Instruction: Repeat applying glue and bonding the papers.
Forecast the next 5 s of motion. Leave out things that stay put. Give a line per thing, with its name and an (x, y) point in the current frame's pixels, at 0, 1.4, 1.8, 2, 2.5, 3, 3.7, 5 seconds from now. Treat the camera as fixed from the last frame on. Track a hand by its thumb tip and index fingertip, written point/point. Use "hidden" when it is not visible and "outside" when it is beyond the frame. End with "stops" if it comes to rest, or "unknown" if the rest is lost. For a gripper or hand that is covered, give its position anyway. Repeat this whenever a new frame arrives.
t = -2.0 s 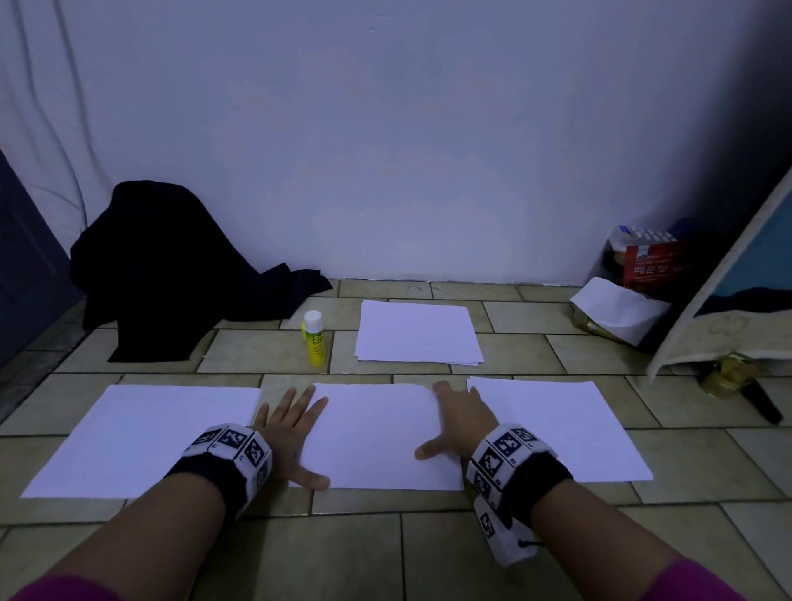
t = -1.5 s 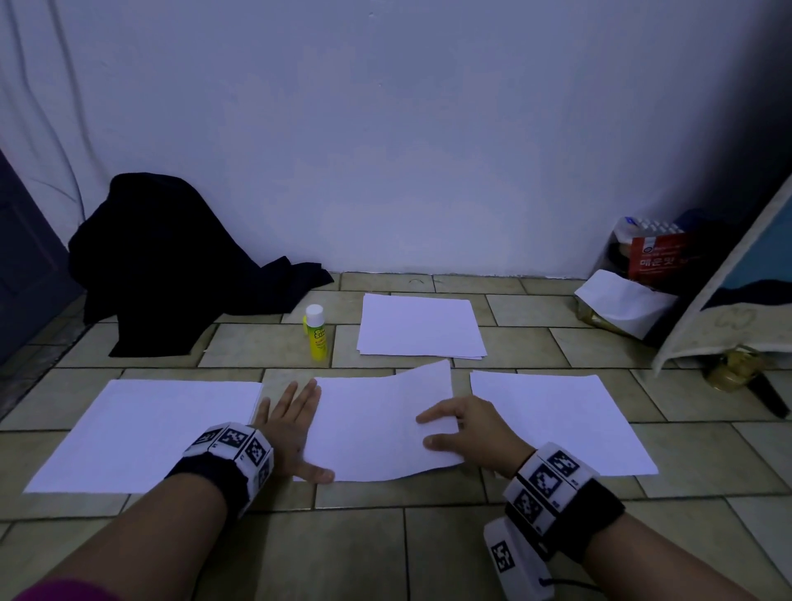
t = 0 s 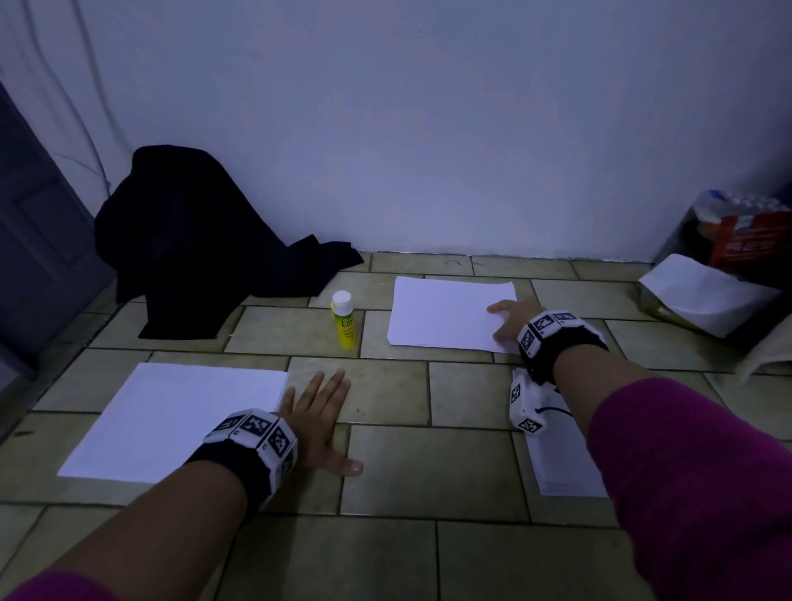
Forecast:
white paper sheet: (177, 419) (177, 419) (185, 420) (181, 420) (171, 384) (327, 417) (376, 422) (388, 426)
yellow glue stick: (344, 321) (344, 321) (344, 321) (344, 321) (344, 321) (344, 321) (344, 321) (453, 345)
left hand: (371, 481)/(345, 381) (361, 453)/(346, 386) (255, 465)/(218, 397) (247, 463)/(220, 403) (180, 392)/(180, 374) (399, 446)/(365, 400) (366, 442)/(401, 400) (408, 464)/(403, 403)
right hand: (498, 333)/(491, 304) (492, 510)/(537, 388) (494, 509)/(535, 387) (496, 510)/(536, 387) (496, 509)/(535, 387) (497, 508)/(535, 386) (458, 362)/(469, 336) (442, 349)/(451, 315)

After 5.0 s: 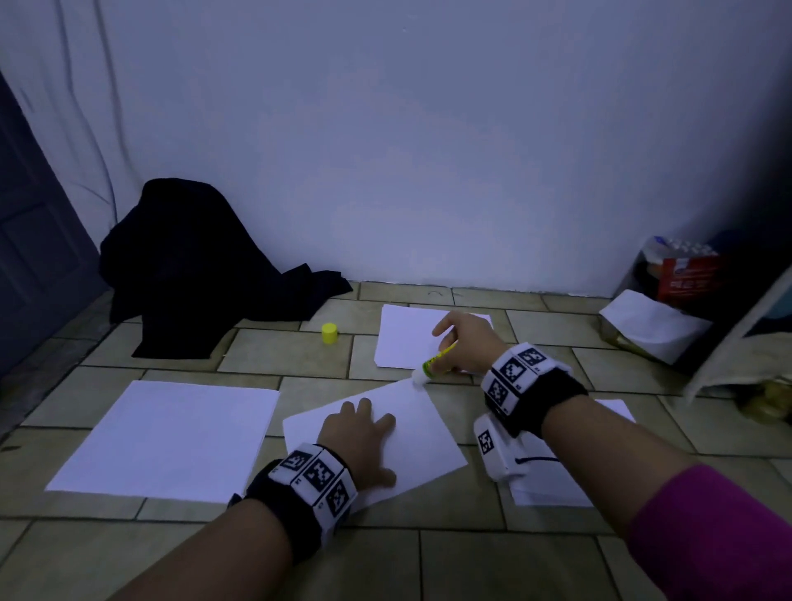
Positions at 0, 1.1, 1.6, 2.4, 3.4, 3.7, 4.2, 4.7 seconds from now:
white paper sheet: (375, 441) (370, 451) (370, 463) (384, 461) (382, 456) (380, 456) (378, 462) (393, 458)
yellow glue stick: (436, 364) (460, 400) (436, 355) (420, 404) (444, 367) (434, 378) (467, 419) (430, 367)
left hand: (393, 477)/(389, 420) (380, 465)/(385, 415) (388, 461)/(392, 421) (382, 471)/(390, 415) (378, 455)/(399, 423) (380, 455)/(403, 421) (370, 454)/(391, 426) (377, 461)/(384, 423)
right hand: (426, 369)/(434, 338) (457, 419)/(454, 387) (428, 354)/(438, 339) (419, 412)/(410, 386) (440, 366)/(445, 350) (430, 381)/(430, 362) (463, 422)/(467, 405) (426, 369)/(429, 351)

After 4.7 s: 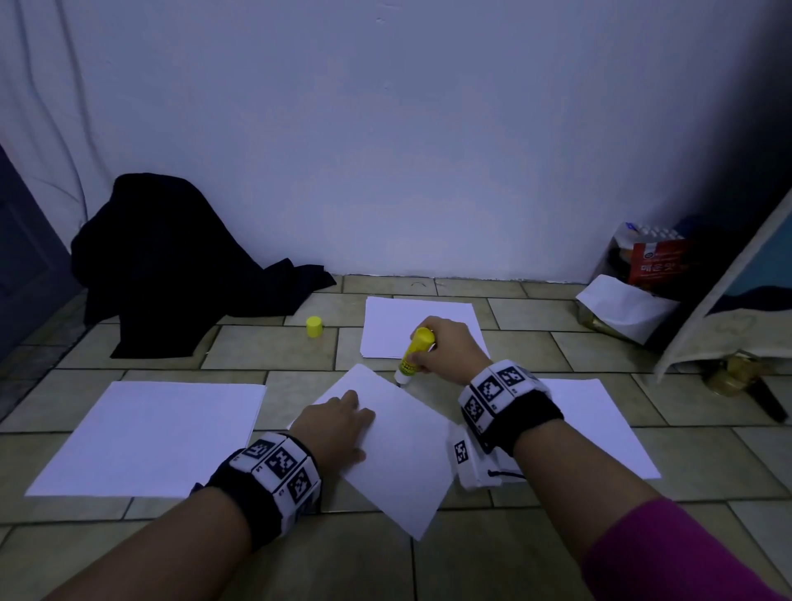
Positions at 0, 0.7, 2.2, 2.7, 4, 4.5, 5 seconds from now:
white paper sheet: (381, 444) (385, 439) (382, 425) stops
white paper sheet: (574, 424) (574, 424) (574, 424) (574, 424) (541, 418) (590, 365) (405, 393)
yellow glue stick: (415, 354) (407, 375) (327, 337) stops
left hand: (366, 448)/(371, 411) (368, 450)/(370, 401) (348, 457)/(329, 389) (341, 462)/(327, 392) (339, 485)/(327, 392) (341, 484)/(327, 392) (347, 482)/(326, 390)
right hand: (411, 356)/(413, 339) (409, 383)/(401, 362) (329, 343)/(336, 325) (338, 344)/(355, 314) (523, 443)/(536, 396) (586, 376)/(598, 358) (395, 420)/(400, 372)

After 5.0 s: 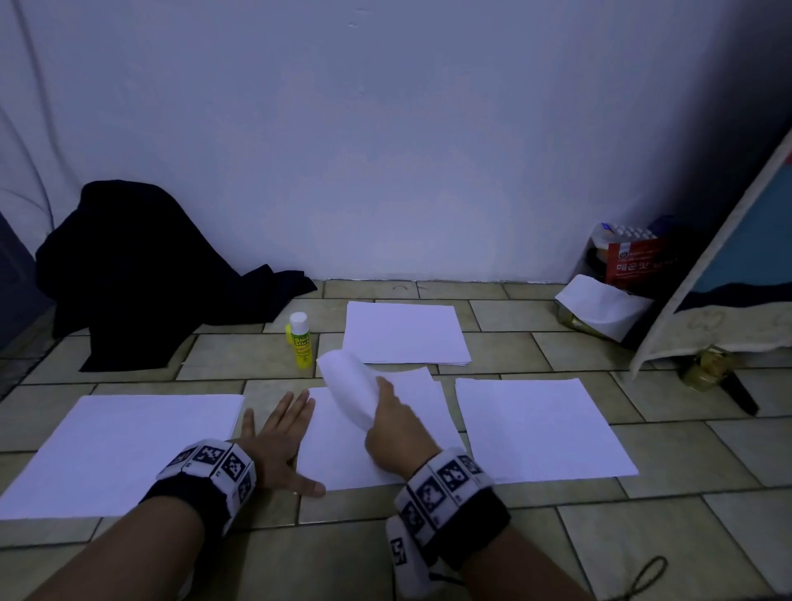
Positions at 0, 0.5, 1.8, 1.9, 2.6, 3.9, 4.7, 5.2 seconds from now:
white paper sheet: (384, 399) (378, 392) (403, 407) (404, 407) (405, 407) (400, 411) stops
right hand: (375, 427)/(379, 378) (349, 419)/(370, 403) (387, 426)/(403, 380) (387, 427)/(404, 380) (385, 434)/(402, 387) (380, 437)/(399, 400) (383, 444)/(403, 421) (373, 444)/(396, 415)

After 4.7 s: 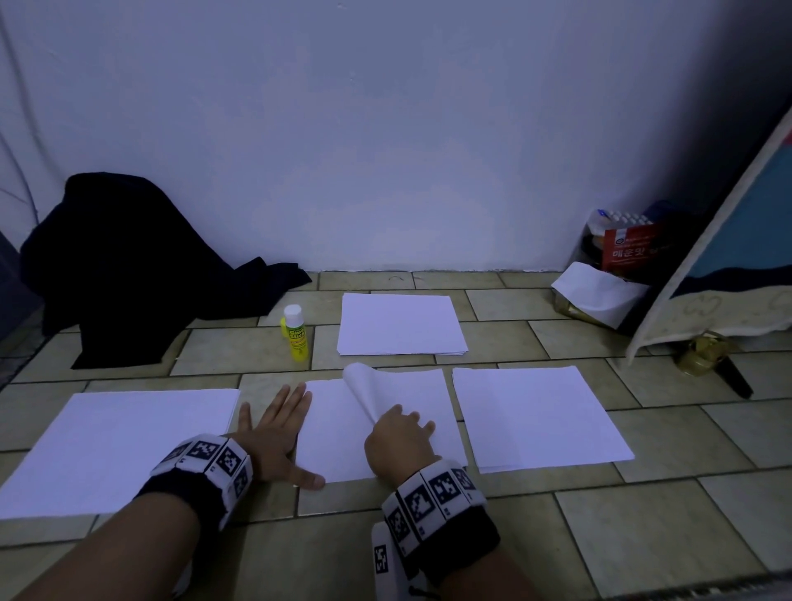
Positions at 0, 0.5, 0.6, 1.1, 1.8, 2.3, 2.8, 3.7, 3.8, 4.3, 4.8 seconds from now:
white paper sheet: (395, 403) (394, 403) (392, 404) (380, 416) (375, 420) (373, 426) (372, 427) (375, 428) (375, 428) (373, 429) (366, 432)
left hand: (323, 487)/(303, 393) (332, 486)/(303, 391) (336, 490)/(303, 390) (333, 488)/(307, 389) (322, 457)/(307, 388) (315, 448)/(302, 413) (314, 470)/(306, 386) (301, 481)/(306, 381) (300, 483)/(305, 381) (293, 487)/(305, 383) (317, 461)/(299, 382)
right hand: (381, 435)/(401, 411) (371, 435)/(394, 406) (360, 431)/(385, 401) (344, 470)/(376, 404) (360, 475)/(380, 429) (352, 474)/(381, 431) (362, 466)/(382, 438) (368, 445)/(375, 442) (358, 441)/(367, 424) (377, 465)/(395, 374) (390, 459)/(413, 374)

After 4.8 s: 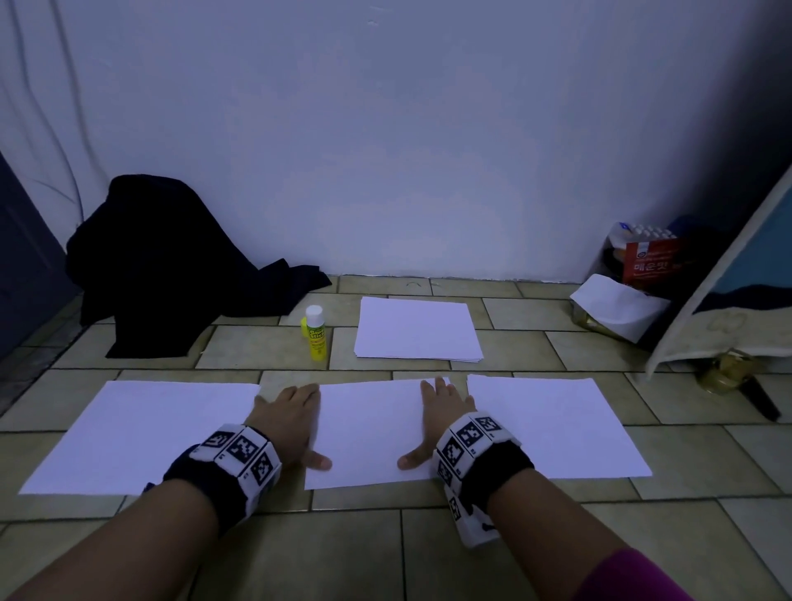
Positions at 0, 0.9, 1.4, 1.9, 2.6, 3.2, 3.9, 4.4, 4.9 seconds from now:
white paper sheet: (380, 432) (385, 461) (388, 456) (387, 455) (382, 430) (371, 436) (363, 460) (374, 464) (370, 433)
left hand: (332, 458)/(317, 380) (355, 451)/(347, 420) (341, 456)/(334, 388) (349, 438)/(320, 400) (335, 470)/(318, 390) (347, 427)/(316, 407) (348, 510)/(324, 393) (347, 468)/(320, 402) (338, 466)/(328, 402)
right hand: (402, 461)/(428, 378) (345, 441)/(364, 406) (349, 444)/(351, 386) (386, 424)/(410, 380) (342, 439)/(337, 388) (404, 412)/(416, 377) (345, 450)/(336, 389) (399, 423)/(399, 386) (341, 458)/(335, 397)

